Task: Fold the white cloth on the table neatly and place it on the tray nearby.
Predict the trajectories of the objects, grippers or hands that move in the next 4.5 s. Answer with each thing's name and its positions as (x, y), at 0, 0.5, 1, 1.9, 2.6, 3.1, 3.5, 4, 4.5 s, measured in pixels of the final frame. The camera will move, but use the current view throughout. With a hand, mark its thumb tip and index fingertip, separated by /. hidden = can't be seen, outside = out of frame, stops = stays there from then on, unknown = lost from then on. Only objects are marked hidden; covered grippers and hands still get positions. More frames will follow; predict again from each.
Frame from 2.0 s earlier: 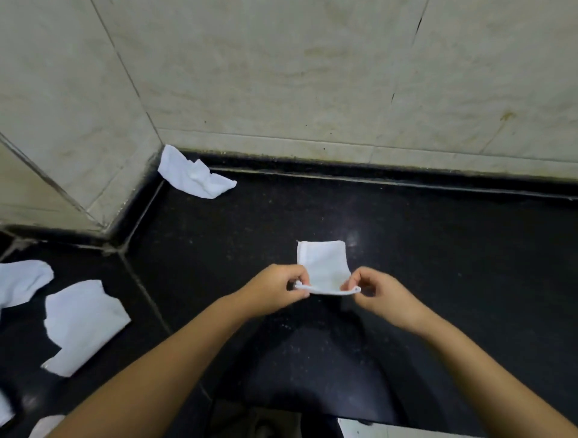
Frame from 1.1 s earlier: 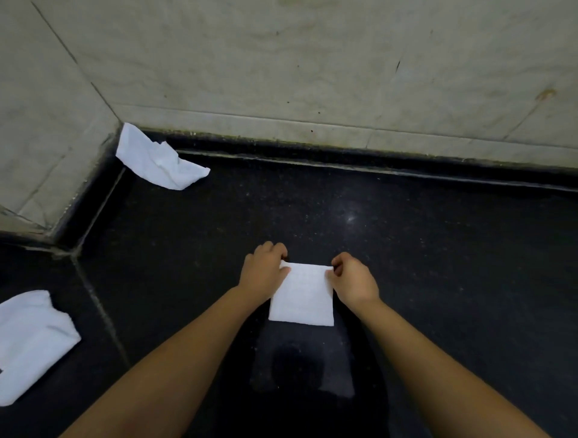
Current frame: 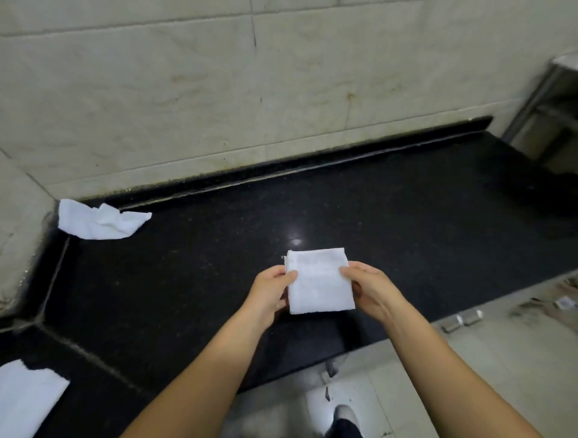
white cloth: (320, 282) outside outside outside outside outside hidden hidden hidden
left hand: (296, 274)/(301, 271) (575, 315)/outside outside outside outside outside outside (398, 303)/(374, 303) (242, 270)/(229, 269)
right hand: (339, 271)/(334, 269) outside outside outside outside outside outside/(572, 199) (404, 258)/(380, 251) (267, 237)/(254, 230)

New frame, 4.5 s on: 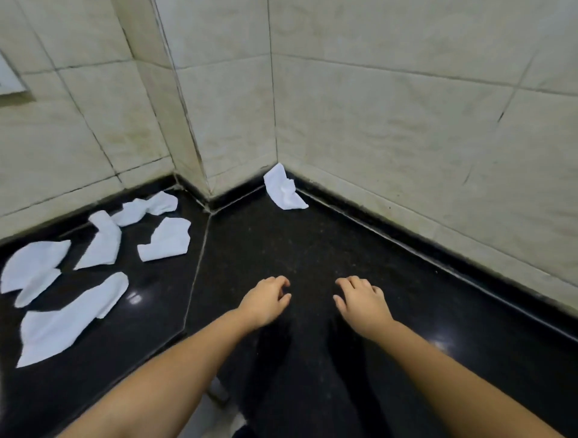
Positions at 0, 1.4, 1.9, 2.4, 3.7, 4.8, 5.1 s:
white cloth: (283, 190) (288, 213) (268, 296) (273, 299) (258, 222) (267, 302) (267, 302)
left hand: (291, 292)/(288, 282) (262, 208)/(262, 214) (234, 315)/(232, 323) (234, 280)/(232, 283) (240, 211)/(239, 214) (249, 277)/(245, 282) (245, 281)/(238, 287)
right hand: (334, 292)/(336, 277) (322, 207)/(318, 206) (310, 330)/(305, 333) (316, 287)/(317, 293) (274, 206)/(270, 205) (284, 282)/(288, 281) (288, 284)/(300, 290)

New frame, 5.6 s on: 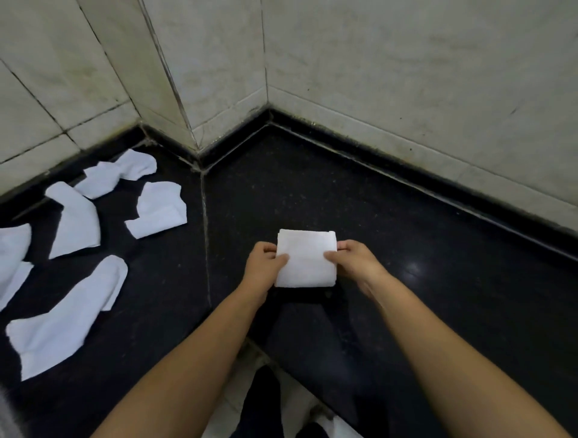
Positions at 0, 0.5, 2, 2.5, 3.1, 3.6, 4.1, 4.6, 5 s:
white cloth: (306, 258) (384, 341) hidden hidden hidden hidden hidden hidden hidden
left hand: (285, 254)/(279, 248) (353, 311)/(359, 308) unknown
right hand: (325, 253)/(327, 251) (407, 335)/(405, 323) unknown

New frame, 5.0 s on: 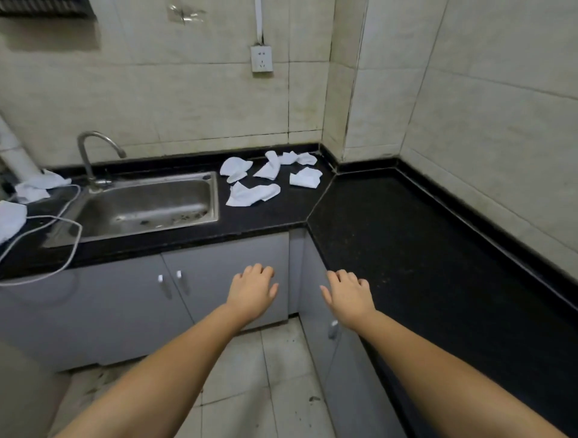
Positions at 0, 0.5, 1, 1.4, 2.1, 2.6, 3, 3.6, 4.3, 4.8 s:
white cloth: (251, 194) (251, 194) (253, 192) (262, 181) (354, 160) (349, 223) (355, 223) (354, 225) (363, 163) (344, 213)
left hand: (276, 281)/(271, 271) (241, 204)/(240, 203) (236, 203)/(238, 203) (255, 177)/(257, 179) (326, 137)/(329, 138) (320, 217)/(322, 219) (336, 202)/(336, 205) (328, 226)/(323, 216) (356, 150)/(355, 150) (327, 222)/(329, 224)
right hand: (322, 284)/(328, 275) (269, 208)/(273, 205) (246, 205)/(248, 202) (274, 184)/(275, 190) (389, 146)/(387, 149) (375, 244)/(374, 243) (391, 224)/(389, 225) (335, 210)/(338, 206) (379, 156)/(376, 151) (351, 232)/(348, 231)

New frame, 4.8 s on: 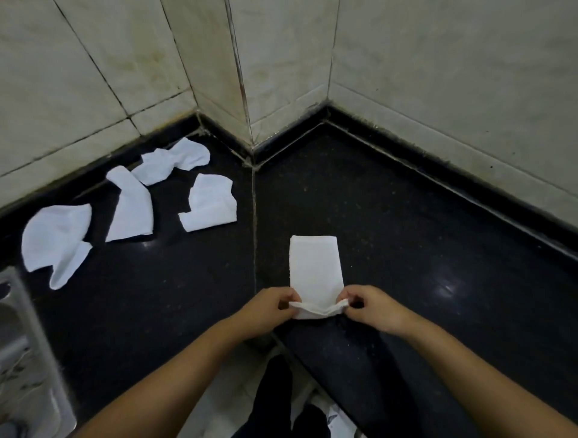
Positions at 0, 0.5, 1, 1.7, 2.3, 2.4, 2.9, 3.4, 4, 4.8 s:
white cloth: (316, 275) (317, 256) (314, 259) (316, 253) (358, 307) (382, 341) outside hidden hidden hidden
left hand: (297, 309)/(301, 310) (295, 235)/(295, 237) (302, 280)/(290, 262) (299, 246)/(296, 245) (330, 292)/(335, 292) (350, 320)/(355, 321) outside unknown
right hand: (346, 312)/(339, 311) (337, 236)/(337, 234) (333, 250)/(342, 244) (330, 249)/(331, 247) (381, 304)/(368, 284) (409, 341)/(395, 314) outside unknown

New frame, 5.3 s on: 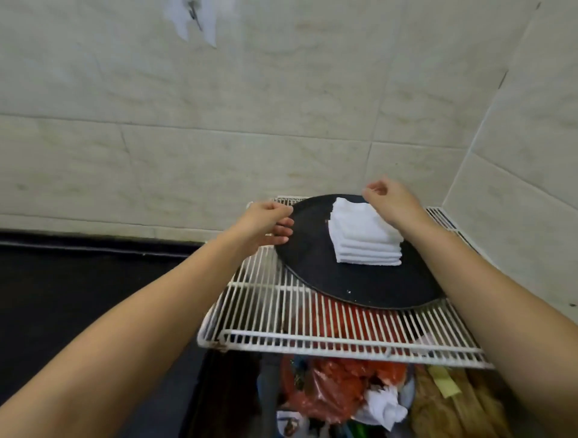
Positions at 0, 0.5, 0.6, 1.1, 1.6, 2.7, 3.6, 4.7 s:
left hand: (292, 208)/(290, 213) outside outside outside outside outside outside outside
right hand: (363, 189)/(363, 189) outside outside outside outside outside outside outside

